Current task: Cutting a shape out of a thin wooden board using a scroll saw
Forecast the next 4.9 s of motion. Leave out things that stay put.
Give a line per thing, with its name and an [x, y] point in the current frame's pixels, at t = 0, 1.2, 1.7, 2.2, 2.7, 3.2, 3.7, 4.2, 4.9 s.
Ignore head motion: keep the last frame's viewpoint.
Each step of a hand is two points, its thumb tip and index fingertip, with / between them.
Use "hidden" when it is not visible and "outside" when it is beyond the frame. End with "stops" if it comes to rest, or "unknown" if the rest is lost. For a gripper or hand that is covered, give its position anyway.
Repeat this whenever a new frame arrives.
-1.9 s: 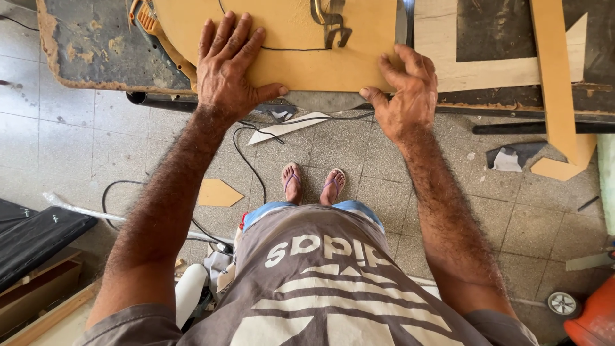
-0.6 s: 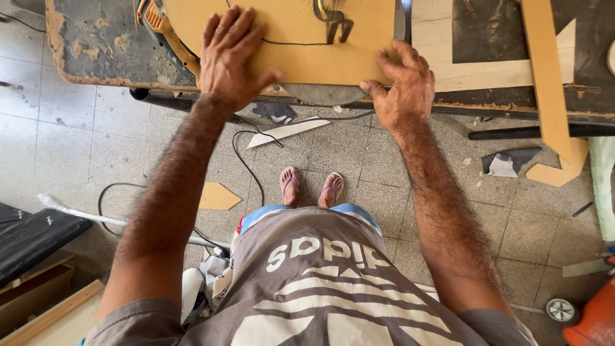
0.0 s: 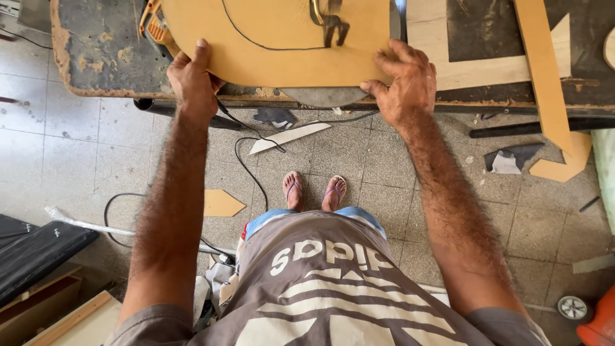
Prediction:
thin tan wooden board with rounded corners: [277, 29] [274, 35] [274, 36] [273, 36] [271, 37] [269, 35] [270, 36] [269, 38] [269, 41]
left hand: [205, 41]/[201, 47] [206, 55]/[205, 64] [207, 62]/[207, 69] [209, 68]/[210, 72] [210, 73]/[213, 79] [215, 76]/[216, 82] [217, 82]/[218, 89] [217, 84]/[219, 94] [221, 94]/[224, 100]
right hand: [362, 85]/[378, 54] [365, 91]/[380, 60] [363, 92]/[381, 63] [366, 96]/[382, 65] [372, 89]/[384, 57] [374, 80]/[384, 50] [376, 82]/[384, 48] [377, 84]/[387, 52] [381, 85]/[388, 52]

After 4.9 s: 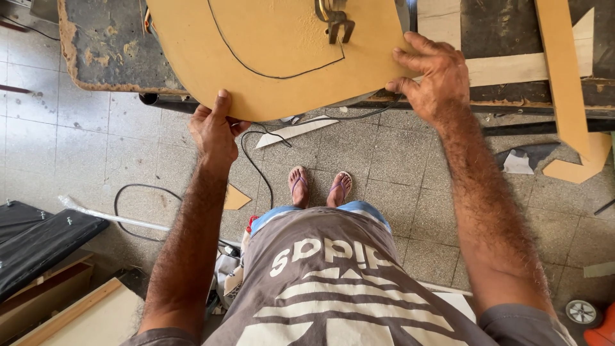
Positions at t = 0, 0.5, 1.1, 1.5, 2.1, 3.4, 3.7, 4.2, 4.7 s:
thin tan wooden board with rounded corners: [272, 39] [271, 42] [269, 42] [268, 43] [460, 90] [265, 22] [269, 27] [277, 30] [272, 31]
left hand: [223, 93]/[226, 99] [228, 99]/[232, 104] [229, 101]/[232, 108] [229, 101]/[231, 108] [370, 134]/[367, 129] [201, 57]/[194, 55] [198, 54]/[193, 53] [202, 44]/[193, 42] [204, 56]/[196, 57]
right hand: [387, 86]/[395, 51] [389, 84]/[397, 47] [390, 84]/[398, 48] [389, 84]/[398, 46] [506, 214]/[529, 197] [385, 83]/[395, 58] [387, 85]/[395, 54] [384, 96]/[394, 68] [388, 89]/[398, 60]

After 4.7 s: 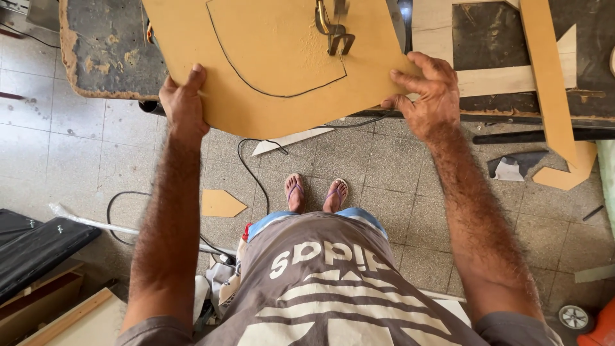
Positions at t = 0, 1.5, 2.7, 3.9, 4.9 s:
left hand: [202, 66]/[193, 67] [200, 75]/[193, 75] [203, 84]/[197, 83] [206, 90]/[201, 90] [206, 84]/[201, 84]
right hand: [382, 100]/[391, 72] [391, 89]/[393, 66] [390, 93]/[396, 63] [394, 79]/[397, 51] [394, 71]/[397, 44]

